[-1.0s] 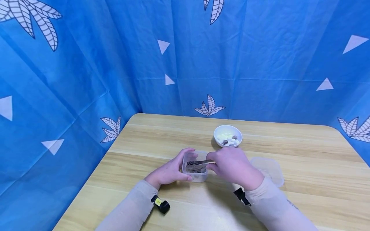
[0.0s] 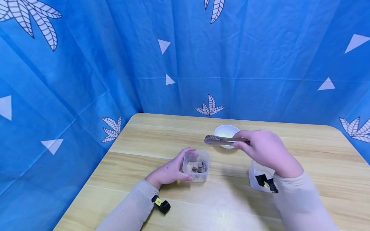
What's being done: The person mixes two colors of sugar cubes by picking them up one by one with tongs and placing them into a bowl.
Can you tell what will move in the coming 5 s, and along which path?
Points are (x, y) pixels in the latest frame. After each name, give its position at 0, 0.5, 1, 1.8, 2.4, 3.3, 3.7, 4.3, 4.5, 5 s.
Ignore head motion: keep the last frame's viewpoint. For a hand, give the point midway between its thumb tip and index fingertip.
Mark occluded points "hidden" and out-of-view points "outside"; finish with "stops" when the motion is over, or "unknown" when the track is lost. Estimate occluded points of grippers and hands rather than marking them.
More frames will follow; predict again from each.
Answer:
metal tongs: (225, 141) (243, 135) (241, 135) (212, 159) (204, 167) (222, 145) (239, 137) (246, 138) (244, 138) (233, 144)
right hand: (231, 144) (248, 139) (248, 140) (216, 160) (208, 170) (228, 148) (246, 140) (251, 141) (250, 141) (240, 147)

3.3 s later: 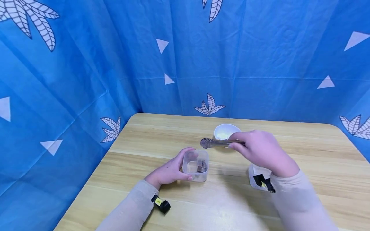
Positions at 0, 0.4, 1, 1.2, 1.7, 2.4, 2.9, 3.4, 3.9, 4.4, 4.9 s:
metal tongs: (221, 142) (239, 135) (245, 135) (243, 136) (232, 141) (208, 160) (204, 164) (207, 157) (228, 142) (250, 134) (249, 134)
right hand: (227, 145) (245, 138) (250, 138) (249, 138) (239, 144) (214, 160) (208, 166) (211, 159) (235, 145) (257, 137) (258, 137)

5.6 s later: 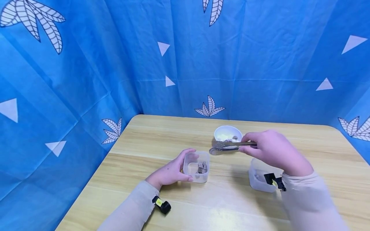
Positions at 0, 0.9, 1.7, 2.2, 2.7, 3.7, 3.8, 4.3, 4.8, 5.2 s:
metal tongs: (231, 147) (208, 159) (204, 164) (213, 154) (237, 138) (248, 133) (246, 130) (229, 140) (214, 156) (206, 159)
right hand: (239, 149) (216, 159) (211, 164) (219, 153) (245, 140) (257, 137) (253, 135) (235, 143) (220, 158) (211, 161)

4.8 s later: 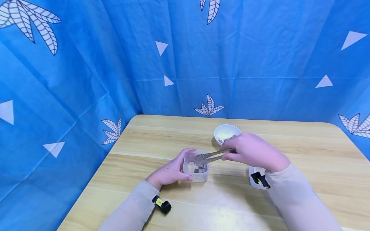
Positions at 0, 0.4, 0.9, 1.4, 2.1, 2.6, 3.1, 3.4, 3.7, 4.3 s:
metal tongs: (213, 156) (206, 159) (203, 160) (211, 149) (237, 134) (244, 133) (246, 133) (243, 134) (238, 137) (222, 150)
right hand: (219, 157) (210, 160) (209, 159) (217, 150) (246, 136) (253, 136) (252, 136) (251, 136) (246, 140) (229, 151)

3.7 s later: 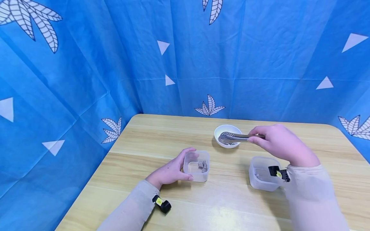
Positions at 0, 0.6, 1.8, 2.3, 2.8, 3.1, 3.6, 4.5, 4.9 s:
metal tongs: (239, 137) (223, 150) (205, 160) (203, 162) (206, 155) (213, 150) (224, 141) (246, 134) (251, 133)
right hand: (247, 140) (230, 151) (212, 160) (210, 161) (214, 155) (219, 150) (232, 143) (253, 136) (257, 135)

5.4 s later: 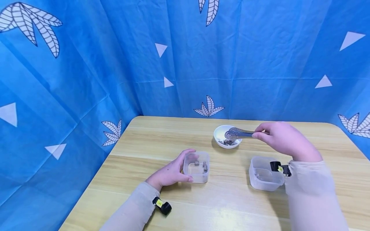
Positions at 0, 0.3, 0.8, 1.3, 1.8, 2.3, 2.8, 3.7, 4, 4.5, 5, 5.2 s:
metal tongs: (244, 134) (235, 137) (214, 154) (202, 160) (202, 161) (205, 156) (221, 143) (240, 134) (239, 134) (228, 141) (221, 151) (217, 156)
right hand: (251, 136) (241, 140) (218, 155) (208, 163) (208, 164) (211, 159) (227, 145) (246, 136) (245, 137) (234, 145) (227, 152) (221, 157)

